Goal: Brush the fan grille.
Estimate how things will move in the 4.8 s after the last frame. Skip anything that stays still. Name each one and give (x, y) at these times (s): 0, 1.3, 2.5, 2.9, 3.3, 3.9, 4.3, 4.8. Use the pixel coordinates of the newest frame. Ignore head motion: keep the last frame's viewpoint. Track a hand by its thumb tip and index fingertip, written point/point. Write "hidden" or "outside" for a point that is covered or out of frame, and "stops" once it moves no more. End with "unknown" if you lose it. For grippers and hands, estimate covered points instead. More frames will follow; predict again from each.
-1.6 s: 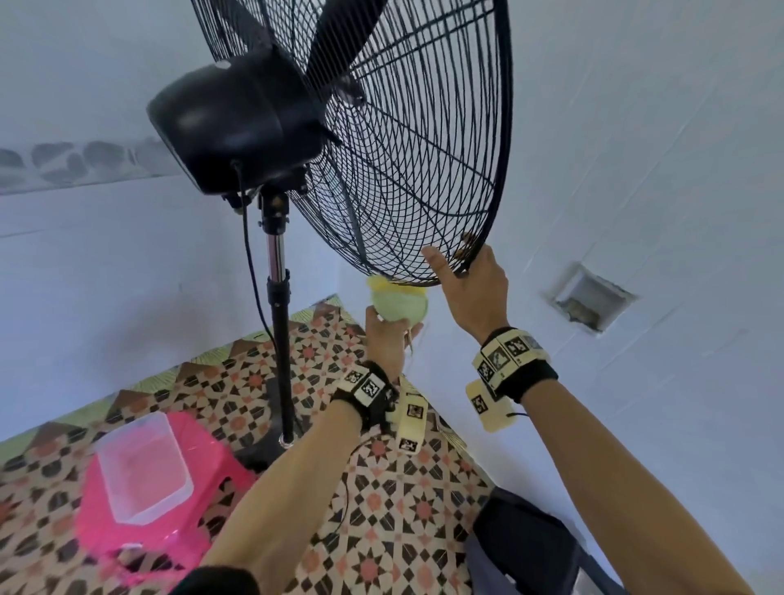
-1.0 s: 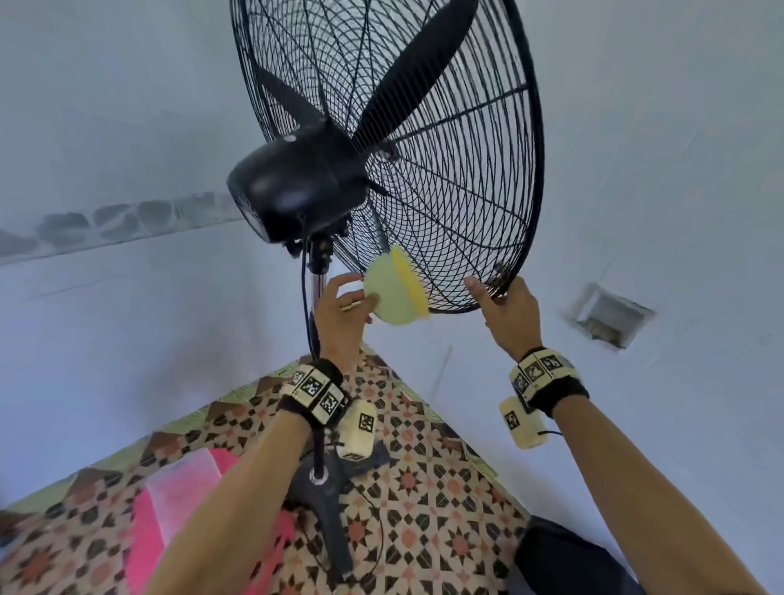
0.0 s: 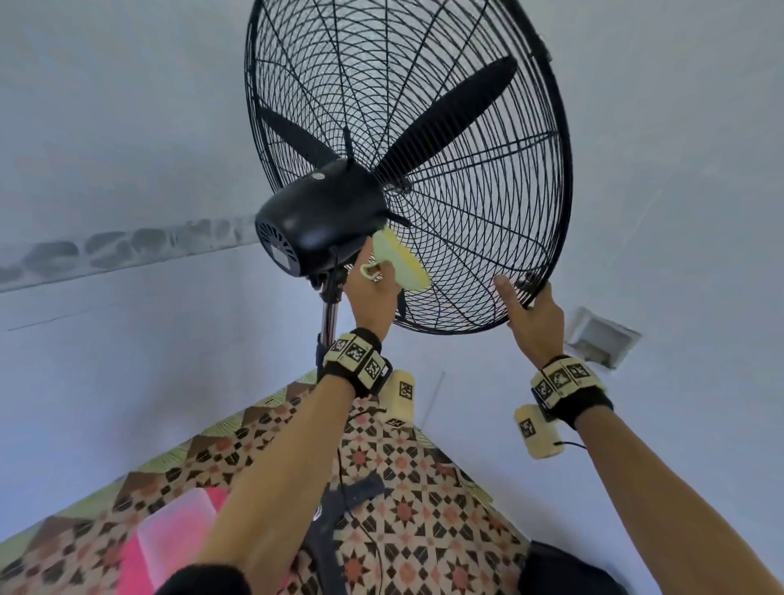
pale green hand brush with yellow bristles: (398, 260) (417, 300) (428, 300) (433, 305) (433, 309) (420, 308) (432, 326) (476, 358)
left hand: (388, 263)/(377, 237) (403, 307)/(396, 278) (414, 309)/(400, 279) (418, 319)/(402, 289) (422, 324)/(404, 295) (411, 326)/(391, 298) (420, 344)/(396, 320) (489, 380)/(483, 372)
right hand: (501, 279)/(518, 284) (503, 279)/(536, 281) (502, 279)/(527, 288) (500, 280)/(526, 287) (498, 282)/(527, 290) (495, 286)/(520, 300) (492, 292)/(525, 301) (505, 298)/(532, 301)

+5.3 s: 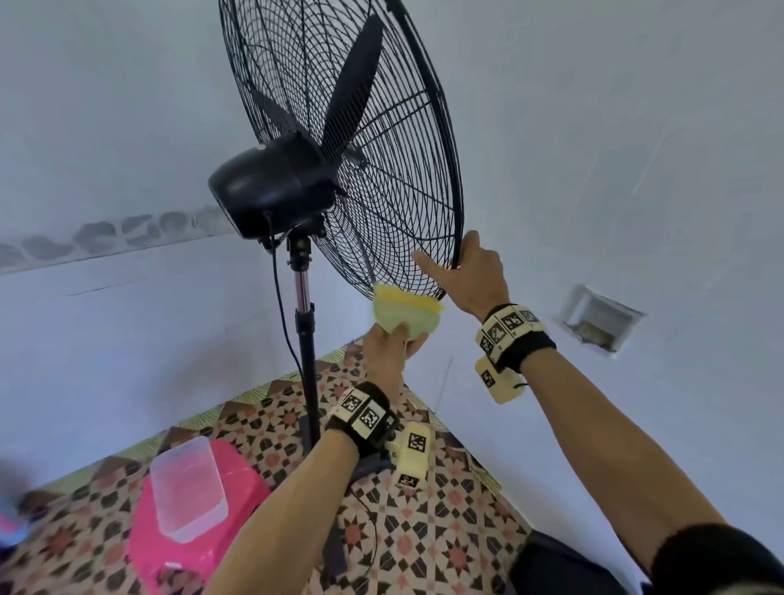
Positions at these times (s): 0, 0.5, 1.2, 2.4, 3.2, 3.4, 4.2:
pale green hand brush with yellow bristles: (405, 310) (390, 319) (362, 266) (342, 200) (341, 221) (345, 212) (343, 210)
left hand: (405, 329)/(404, 321) (400, 334)/(395, 324) (347, 285)/(326, 270) (323, 206)/(314, 190) (322, 226)/(315, 211) (324, 224)/(314, 210) (326, 228)/(332, 228)
right hand: (415, 253)/(459, 261) (412, 250)/(458, 257) (421, 247)/(455, 256) (422, 169)/(481, 160) (422, 169)/(479, 165) stops

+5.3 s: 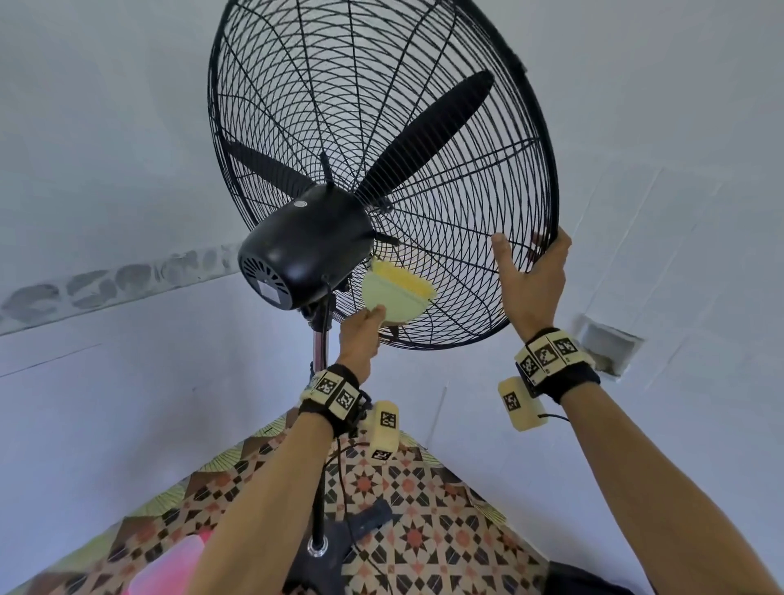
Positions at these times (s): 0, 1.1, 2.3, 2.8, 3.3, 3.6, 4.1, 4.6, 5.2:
pale green hand brush with yellow bristles: (396, 291) (414, 300) (446, 278) (440, 311) (466, 319) (469, 296) (460, 324) (448, 354) (466, 319)
left hand: (382, 309)/(385, 319) (400, 319)/(402, 329) (428, 305)/(431, 311) (425, 327)/(426, 344) (451, 335)/(444, 355) (451, 324)/(449, 337) (444, 344)/(446, 354) (437, 362)/(433, 386) (455, 351)/(457, 359)
right hand: (502, 233)/(545, 227) (500, 238)/(547, 228) (501, 244)/(541, 230) (520, 238)/(540, 230) (536, 238)/(532, 239) (534, 235)/(528, 239) (534, 244)/(531, 240) (536, 250)/(530, 253) (534, 255)/(533, 263)

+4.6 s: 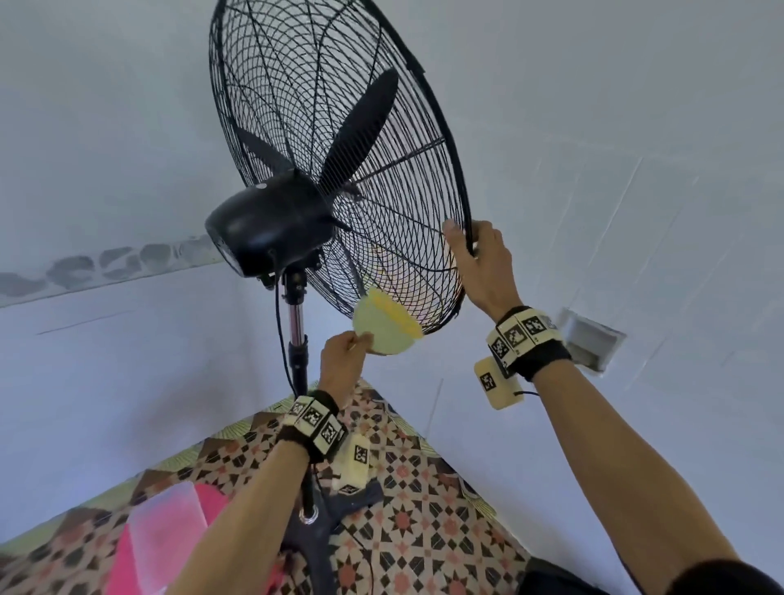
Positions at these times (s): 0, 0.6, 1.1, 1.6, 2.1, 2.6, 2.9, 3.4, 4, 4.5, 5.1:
pale green hand brush with yellow bristles: (386, 323) (398, 290) (400, 313) (413, 316) (414, 326) (415, 297) (407, 337) (413, 327) (432, 290) (430, 330) (442, 296)
left hand: (374, 329)/(371, 351) (384, 317)/(389, 326) (383, 332)/(386, 348) (414, 340)/(411, 323) (410, 347)/(404, 330) (410, 322)/(402, 306) (402, 354)/(401, 346) (408, 344)/(406, 334) (423, 315)/(416, 312) (412, 353)/(411, 337) (426, 322)/(419, 317)

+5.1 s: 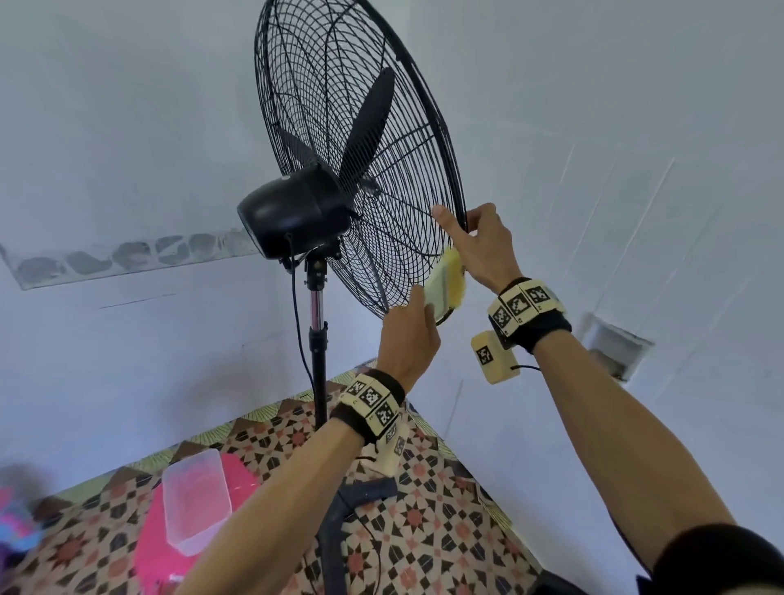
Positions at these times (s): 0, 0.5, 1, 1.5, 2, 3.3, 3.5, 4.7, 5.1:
pale green hand brush with yellow bristles: (443, 285) (437, 321) (413, 265) (373, 239) (363, 220) (387, 230) (355, 218) (380, 234) (405, 246)
left hand: (427, 308)/(422, 303) (416, 337)/(415, 326) (386, 282)/(372, 264) (367, 237)/(355, 249) (348, 225)/(347, 223) (368, 234)/(366, 235) (340, 222)/(343, 225) (369, 246)/(365, 243) (393, 255)/(389, 256)
right hand: (437, 207)/(462, 226) (442, 209)/(464, 225) (449, 208)/(468, 219) (458, 199)/(474, 209) (464, 192)/(471, 209) (463, 196)/(470, 215) (461, 198)/(465, 216) stops

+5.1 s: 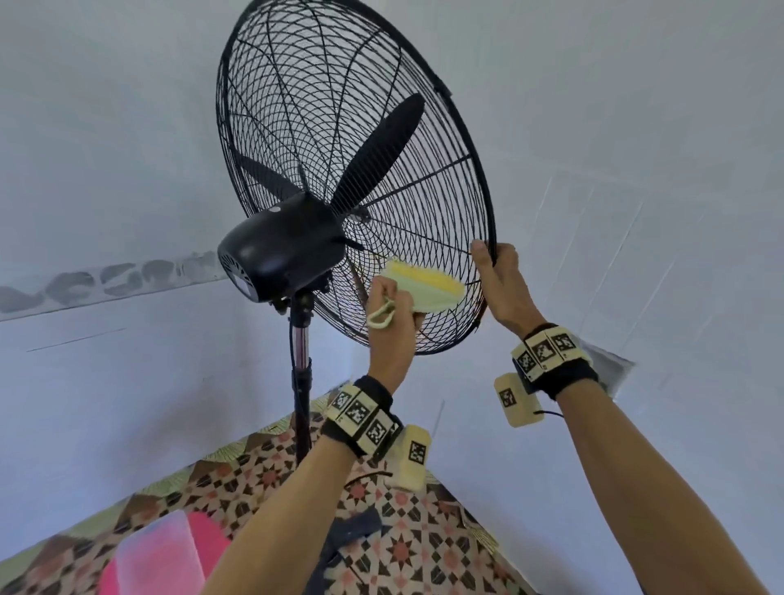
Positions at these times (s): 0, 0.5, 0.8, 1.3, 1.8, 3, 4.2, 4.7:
pale green hand brush with yellow bristles: (421, 288) (440, 292) (447, 299) (457, 297) (489, 309) (474, 288) (386, 255) (372, 229)
left hand: (408, 297)/(405, 300) (430, 301)/(421, 306) (426, 300)/(417, 306) (447, 301)/(432, 308) (510, 317)/(486, 332) (465, 298)/(446, 308) (375, 257)/(366, 269) (348, 230)/(347, 229)
right hand: (477, 241)/(481, 257) (475, 236)/(474, 260) (494, 245)/(475, 257) (502, 245)/(485, 254) (491, 243)/(477, 260) (496, 232)/(484, 251) (501, 210)/(480, 230) (395, 237)/(391, 230)

